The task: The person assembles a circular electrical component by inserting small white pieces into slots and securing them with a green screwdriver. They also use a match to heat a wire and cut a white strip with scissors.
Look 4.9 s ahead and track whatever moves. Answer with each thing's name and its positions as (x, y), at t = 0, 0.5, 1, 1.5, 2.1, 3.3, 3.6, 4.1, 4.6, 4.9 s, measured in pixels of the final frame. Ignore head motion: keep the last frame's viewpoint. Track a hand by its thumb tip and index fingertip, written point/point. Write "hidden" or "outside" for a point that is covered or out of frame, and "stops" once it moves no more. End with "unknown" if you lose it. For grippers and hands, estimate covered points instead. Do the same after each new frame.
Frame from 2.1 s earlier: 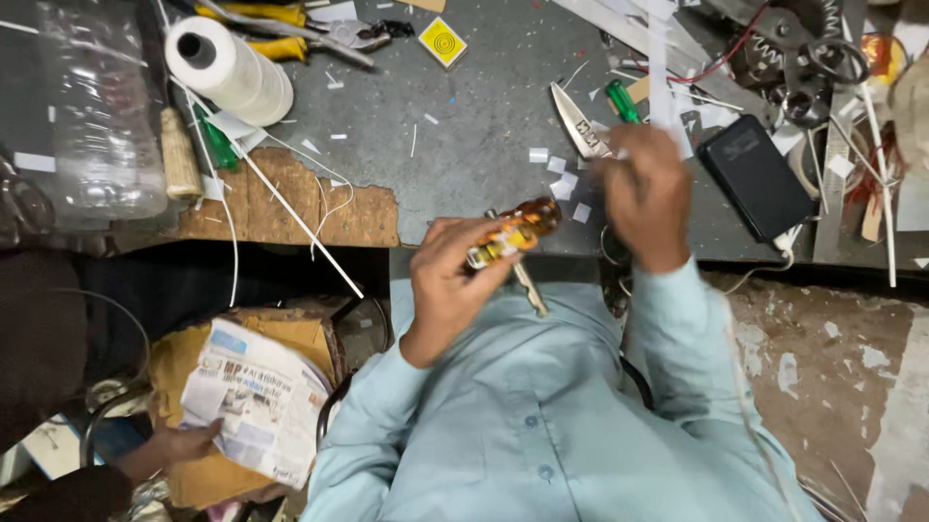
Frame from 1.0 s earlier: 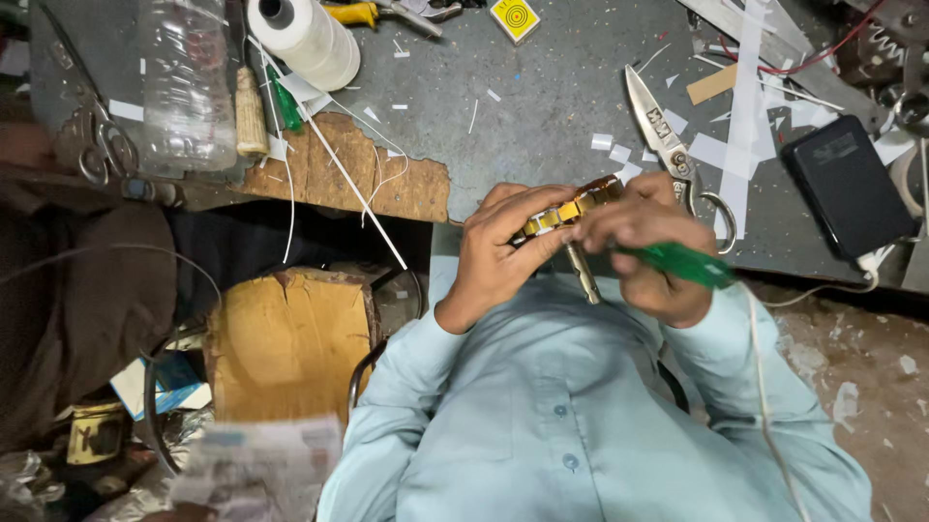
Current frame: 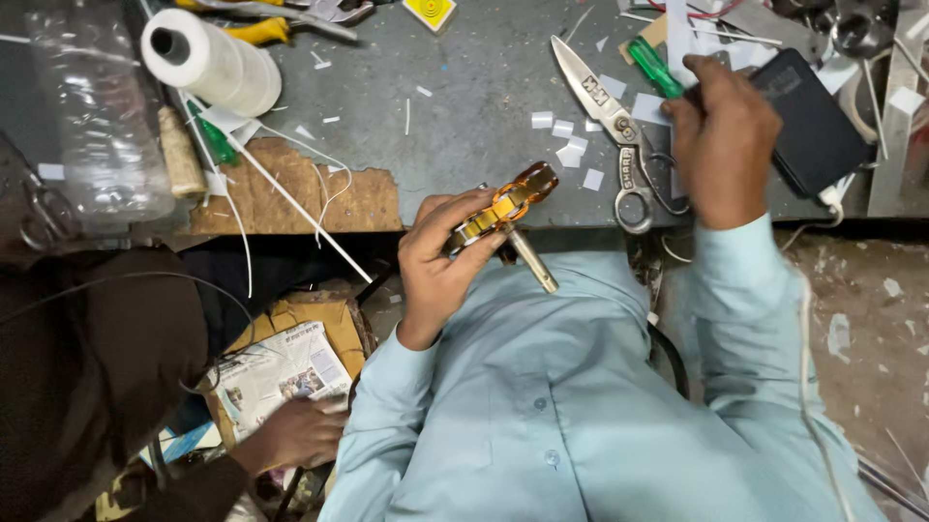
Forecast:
copper-wound circular stator with shaft: (501, 210) (501, 215) (505, 219) (505, 222) (507, 237) (506, 209) (524, 198) (510, 207) (519, 210) (518, 210)
green-handled screwdriver: (662, 77) (647, 93) (647, 93) (647, 93) (647, 93) (646, 70) (697, 55) (600, 184) (633, 245) (635, 211)
small white paper piece: hidden hidden (540, 229) (524, 229) (518, 246) hidden hidden hidden hidden hidden
left hand: (500, 238)/(485, 196) (502, 245)/(485, 205) (511, 243)/(494, 201) (514, 242)/(500, 210) (516, 260)/(499, 219) (510, 227)/(489, 189) (515, 235)/(505, 189) (524, 238)/(500, 175) (523, 234)/(512, 193) (521, 232)/(508, 194)
right hand: (681, 106)/(690, 73) (561, 243)/(566, 193) (567, 237)/(559, 222) (547, 238)/(534, 229) (525, 249)/(519, 204) (653, 91)/(670, 67) (672, 98)/(700, 75) (557, 220)/(563, 179) (604, 254)/(607, 217) (603, 237)/(597, 220)

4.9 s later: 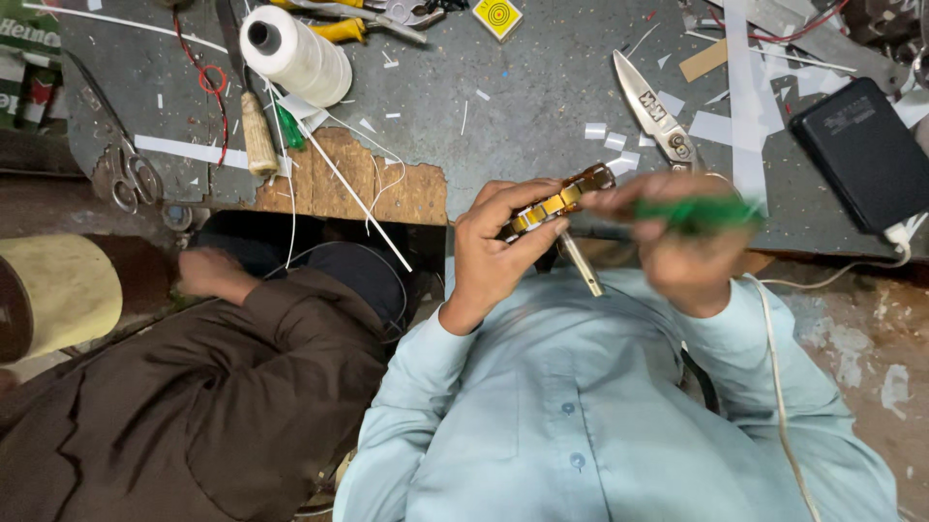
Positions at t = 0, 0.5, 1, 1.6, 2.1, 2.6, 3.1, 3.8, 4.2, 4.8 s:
copper-wound circular stator with shaft: (560, 203) (555, 204) (552, 201) (552, 202) (549, 206) (544, 210) (546, 238) (558, 202) (561, 193) (563, 194)
green-handled screwdriver: (682, 212) (711, 88) (693, 83) (693, 83) (693, 83) (693, 83) (693, 83) (690, 68) (702, 187) (742, 201)
small white paper piece: (643, 184) (643, 184) (624, 229) (575, 209) (567, 213) (564, 216) (570, 256) hidden hidden hidden
left hand: (561, 225)/(552, 186) (553, 232)/(543, 189) (555, 228)/(544, 184) (558, 227)/(546, 185) (556, 226)/(545, 193) (556, 239)/(542, 190) (560, 277)/(550, 242) (550, 230)/(527, 180) (568, 221)/(557, 170) (565, 220)/(557, 176)
right hand: (646, 232)/(642, 216) (723, 105)/(737, 77) (633, 230)/(627, 221) (598, 212)/(591, 202) (575, 230)/(568, 219) (570, 230)/(568, 201) (568, 266)/(572, 230) (705, 90)/(716, 66) (651, 201)/(673, 172) (697, 202)/(735, 163)

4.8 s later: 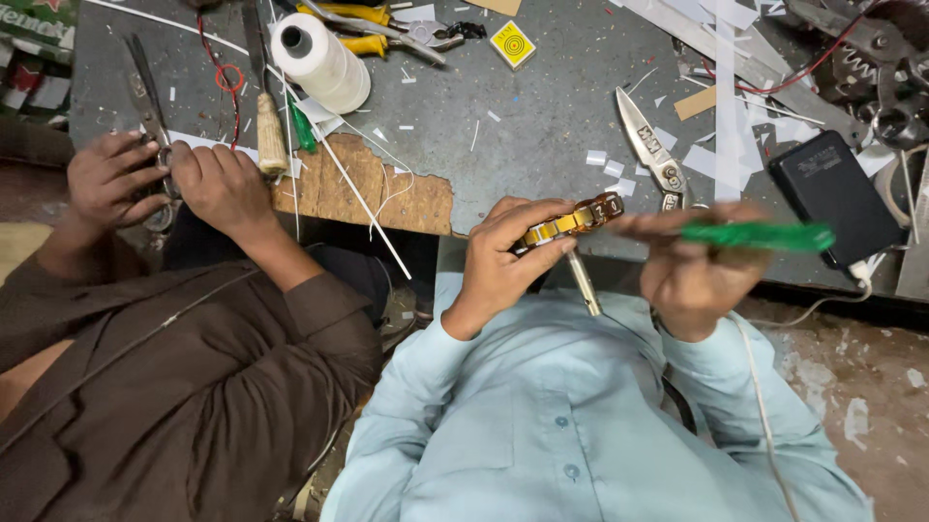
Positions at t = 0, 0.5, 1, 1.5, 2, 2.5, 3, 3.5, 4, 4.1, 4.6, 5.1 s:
copper-wound circular stator with shaft: (569, 223) (569, 200) (544, 205) (559, 222) (553, 206) (570, 225) (572, 232) (570, 240) (563, 249) (563, 248) (565, 255) (567, 218)
green-handled screwdriver: (733, 235) (628, 289) (743, 90) (727, 120) (727, 120) (727, 120) (727, 120) (727, 120) (727, 120) (727, 120) (727, 120) (727, 93)
small white paper piece: (595, 157) (595, 157) (595, 157) (595, 157) (598, 192) (602, 227) (585, 240) (578, 248) (574, 260) (570, 263) hidden hidden
left hand: (569, 247)/(565, 207) (571, 222)/(572, 181) (529, 240)/(525, 204) (548, 250)/(542, 212) (551, 228)/(542, 184) (574, 252)/(566, 208) (577, 253)/(572, 219) (577, 268)/(570, 221) (574, 282)/(567, 250) (573, 286)/(566, 254) (579, 302)/(575, 271) (569, 237)/(555, 202)
right hand: (691, 237)/(724, 205) (610, 267)/(613, 250) (742, 135)/(762, 115) (627, 199)/(612, 162) (643, 208)/(638, 199) (624, 239)/(617, 224) (605, 254)/(596, 244) (588, 260)/(588, 211) (578, 278)/(581, 242) (577, 281)/(581, 248) (585, 294)/(587, 260) (713, 139)/(715, 122)

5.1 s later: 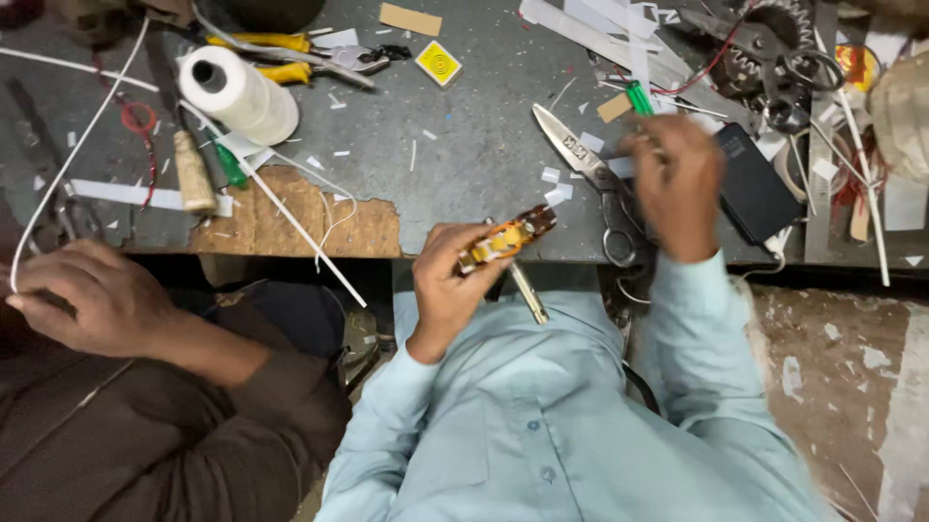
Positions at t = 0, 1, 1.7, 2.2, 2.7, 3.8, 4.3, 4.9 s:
copper-wound circular stator with shaft: (507, 241) (513, 242) (513, 240) (498, 253) (499, 255) (503, 243) (504, 261) (499, 272)
green-handled screwdriver: (642, 104) (578, 252) (623, 252) (640, 135) (600, 153) stops
small white paper piece: (553, 196) (553, 196) (553, 196) (553, 196) (557, 265) (523, 249) (521, 268) (523, 293)
left hand: (511, 258)/(492, 227) (522, 267)/(510, 221) (522, 257)/(509, 224) (497, 280)/(483, 245) (500, 284)/(486, 249) (509, 260)/(500, 230) (514, 280)/(502, 247) (511, 316)/(499, 275)
right hand: (634, 151)/(634, 134) (545, 274)/(548, 236) (585, 260)/(591, 232) (636, 155)/(650, 136) (559, 281)/(559, 260) (525, 271)/(514, 262) (517, 272)/(513, 236) (526, 311)/(520, 267)

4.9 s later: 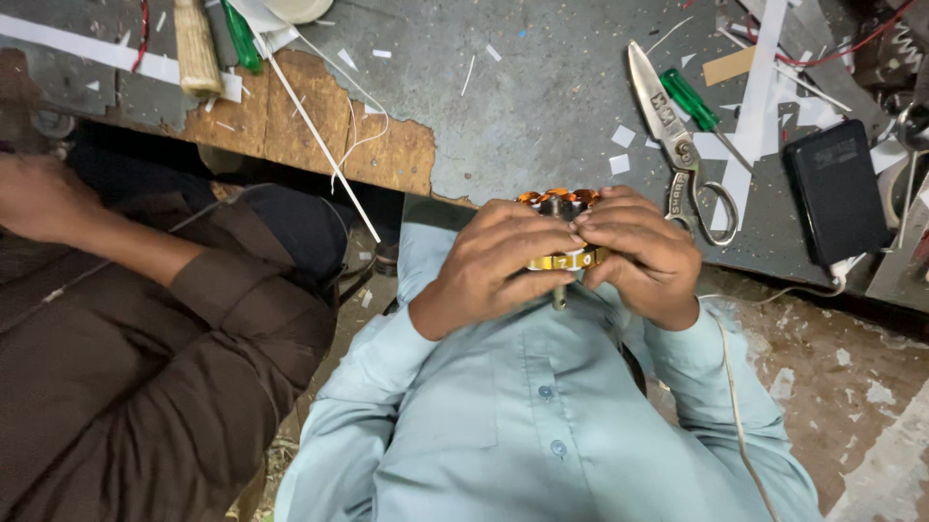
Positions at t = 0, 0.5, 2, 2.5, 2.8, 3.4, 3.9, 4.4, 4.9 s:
copper-wound circular stator with shaft: (563, 233) (575, 199) (580, 203) (556, 204) (562, 207) (569, 205) (568, 204) (561, 225) (552, 236)
green-handled screwdriver: (698, 110) (718, 91) (757, 283) (727, 103) stops
small white paper piece: (620, 164) (620, 164) (620, 164) (620, 164) (594, 235) (595, 213) (584, 214) (571, 246) hidden
left hand: (565, 286)/(568, 239) (560, 228)/(554, 171) (580, 231)/(583, 185) (556, 233)/(553, 186) (563, 235)/(560, 185) (573, 237)/(572, 188) (569, 231)/(574, 189) (566, 261)/(566, 223) (567, 277)/(563, 250)
right hand: (584, 284)/(586, 232) (731, 118)/(748, 105) (711, 305)/(715, 251) (631, 199)/(652, 159) (611, 246)/(613, 226) (623, 228)/(619, 214) (587, 235)/(587, 230) (573, 256)/(583, 218) (574, 290)/(576, 239)

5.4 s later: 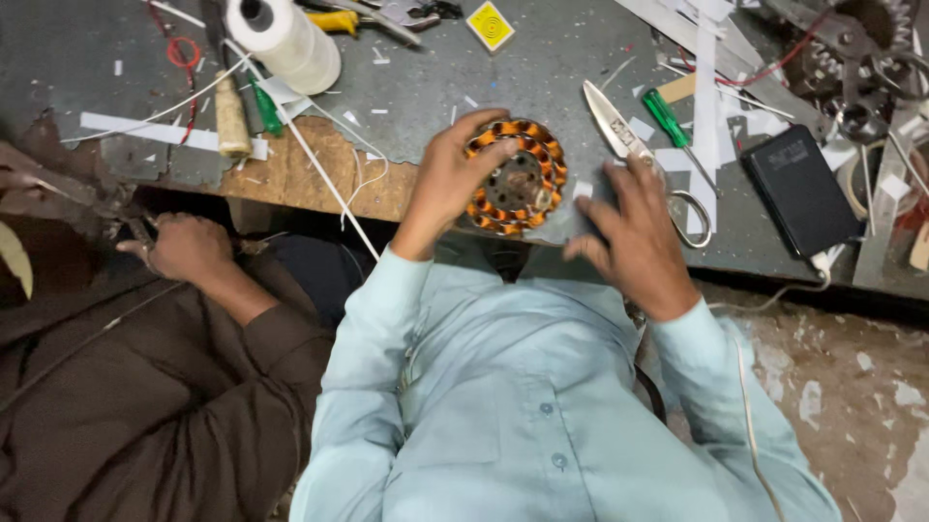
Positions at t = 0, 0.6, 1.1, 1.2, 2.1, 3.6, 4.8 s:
large silver scissors: (639, 154) (639, 154) (639, 154) (639, 154) (639, 154) (707, 198) (608, 263)
small white paper piece: (584, 190) (545, 272) (535, 278) (541, 263) hidden hidden hidden
short white paper strip: (642, 129) (642, 129) (642, 129) (642, 129) (642, 129) (642, 129) (629, 197)
left hand: (516, 143)/(505, 112) (539, 277)/(536, 256) (530, 265)/(524, 265) (521, 257)/(512, 244) (491, 210)/(463, 168) (629, 184)/(643, 137) (625, 206)/(628, 177)
right hand: (567, 251)/(584, 200) (558, 273)/(557, 264) (534, 280)/(542, 271) (549, 249)/(554, 246) (559, 217)/(564, 213) (701, 262)/(726, 244) (577, 315)/(586, 302)

